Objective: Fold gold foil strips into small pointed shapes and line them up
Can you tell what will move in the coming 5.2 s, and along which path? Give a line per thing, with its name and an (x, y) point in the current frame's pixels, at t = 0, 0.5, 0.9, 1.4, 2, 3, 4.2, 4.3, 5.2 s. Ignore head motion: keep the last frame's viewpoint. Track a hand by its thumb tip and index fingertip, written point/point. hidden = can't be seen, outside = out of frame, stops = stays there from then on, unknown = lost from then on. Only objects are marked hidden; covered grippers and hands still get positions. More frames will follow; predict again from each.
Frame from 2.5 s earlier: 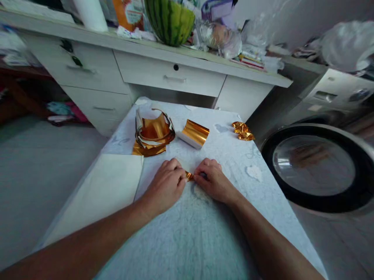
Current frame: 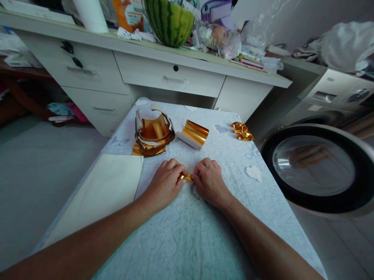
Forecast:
small folded gold foil strip: (188, 177) (187, 177) (188, 177) (187, 177) (188, 178) (185, 171) (187, 169) (187, 168) (188, 172)
left hand: (183, 178)/(187, 178) (185, 179)/(187, 178) (185, 178)/(187, 178) (182, 179)/(187, 178) (182, 180)/(186, 178) (183, 178)/(183, 152) (178, 169)/(182, 154) (177, 167)/(180, 153) (179, 176)/(188, 173)
right hand: (194, 175)/(195, 177) (190, 177)/(195, 177) (188, 178)/(195, 176) (194, 177)/(198, 166) (203, 175)/(201, 163) (193, 179)/(194, 167) (201, 166)/(207, 165) (200, 166)/(206, 163) (200, 172)/(195, 172)

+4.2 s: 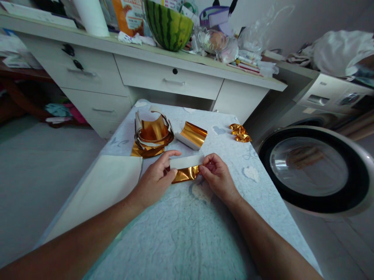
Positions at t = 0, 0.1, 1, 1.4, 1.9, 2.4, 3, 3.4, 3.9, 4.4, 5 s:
left hand: (177, 170)/(181, 154) (176, 168)/(179, 154) (178, 177)/(186, 174) (179, 173)/(186, 174) (177, 184)/(186, 178) (180, 187)/(182, 187) (179, 185)/(180, 186) (182, 185)/(182, 188) (178, 186)/(179, 186) (179, 181)/(178, 186) (177, 179)/(177, 184)
right hand: (199, 166)/(205, 165) (198, 166)/(204, 163) (198, 172)/(193, 173) (197, 180)/(189, 173) (196, 178)/(190, 174) (194, 183)/(189, 183) (190, 184)/(186, 183) (188, 183)/(186, 185) (188, 182)/(188, 185) (187, 180)/(189, 183) (188, 179)/(189, 182)

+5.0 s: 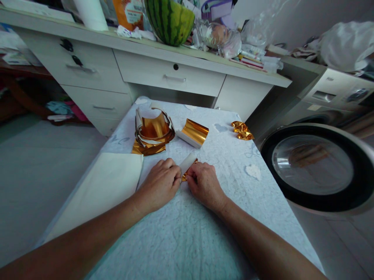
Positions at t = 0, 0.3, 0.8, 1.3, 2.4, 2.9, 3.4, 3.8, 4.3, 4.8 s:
small folded gold foil strip: (185, 170) (185, 170) (184, 170) (185, 170) (189, 169) (190, 169) (190, 169) stops
left hand: (179, 177)/(179, 181) (178, 177)/(178, 181) (181, 174)/(178, 180) (180, 176)/(180, 178) (180, 177)/(187, 175) (180, 178)/(187, 176) (180, 178)/(187, 174) (182, 179)/(188, 177) (184, 178)/(190, 175) (185, 177)/(195, 174)
right hand: (190, 177)/(190, 180) (189, 177)/(189, 177) (189, 176)/(188, 175) (190, 175)/(188, 175) (187, 177)/(195, 149) (194, 177)/(197, 149) (199, 175)/(201, 157) (200, 172)/(192, 167) (197, 168)/(192, 167) (199, 168)/(193, 166)

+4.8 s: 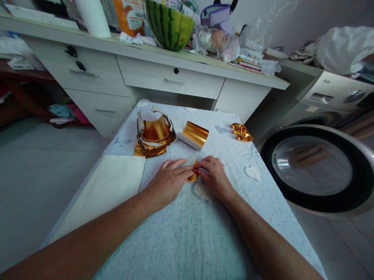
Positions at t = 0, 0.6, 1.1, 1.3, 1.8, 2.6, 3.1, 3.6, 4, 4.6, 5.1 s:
small folded gold foil strip: (193, 172) (194, 171) (190, 170) (189, 170) (191, 171) (188, 167) (184, 170) (184, 163) (185, 167) (183, 172) (184, 173)
left hand: (186, 178)/(196, 175) (186, 180)/(196, 175) (185, 176)/(184, 161) (184, 178)/(180, 167) (184, 179)/(185, 163) (178, 164)/(171, 151) (178, 163)/(180, 160) (184, 169)/(184, 158) (182, 170)/(182, 157) (176, 170)/(180, 168) (177, 178)/(179, 182)
right hand: (199, 169)/(193, 167) (210, 172)/(197, 173) (199, 167)/(197, 162) (200, 168)/(197, 154) (200, 170)/(196, 153) (198, 172)/(200, 159) (192, 176)/(194, 178) (192, 173)/(194, 174) (205, 181)/(192, 169) (191, 185)/(185, 186) (184, 190)/(180, 191)

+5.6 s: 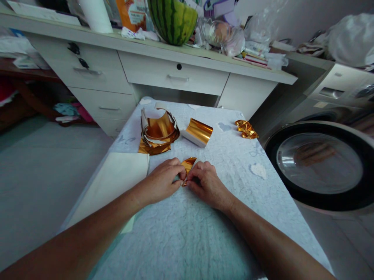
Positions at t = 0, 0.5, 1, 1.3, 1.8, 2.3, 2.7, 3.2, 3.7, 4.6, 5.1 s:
left hand: (180, 180)/(184, 182) (180, 179)/(183, 183) (181, 183)/(184, 183) (183, 182)/(183, 183) (183, 182)/(183, 182) (183, 183)/(183, 183) (183, 181)/(182, 183) (186, 180)/(178, 166) (184, 179)/(185, 171) (180, 163)/(183, 165) (179, 168)/(183, 170)
right hand: (188, 183)/(187, 183) (187, 181)/(188, 183) (188, 181)/(188, 177) (189, 181)/(189, 176) (190, 181)/(191, 168) (200, 179)/(198, 163) (199, 166)/(191, 158) (195, 165)/(191, 165) (200, 167)/(199, 167) (199, 177)/(194, 177) (197, 179)/(191, 182)

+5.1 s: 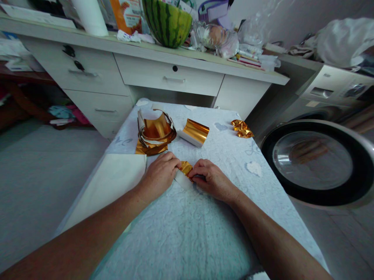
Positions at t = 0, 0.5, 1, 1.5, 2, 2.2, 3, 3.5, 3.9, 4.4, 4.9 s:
left hand: (176, 168)/(181, 170) (178, 172)/(184, 173) (181, 179)/(184, 182) (181, 189)/(184, 184) (184, 182)/(184, 185) (183, 182)/(183, 186) (181, 179)/(183, 183) (181, 179)/(183, 182) (181, 180)/(185, 181) (180, 180)/(185, 182) (180, 181)/(186, 176)
right hand: (194, 178)/(188, 181) (193, 181)/(189, 186) (191, 186)/(188, 187) (192, 185)/(184, 186) (193, 184)/(189, 184) (192, 184)/(189, 186) (193, 183)/(190, 180) (194, 182)/(190, 180) (195, 179)/(189, 180) (192, 180)/(189, 180) (191, 181)/(189, 178)

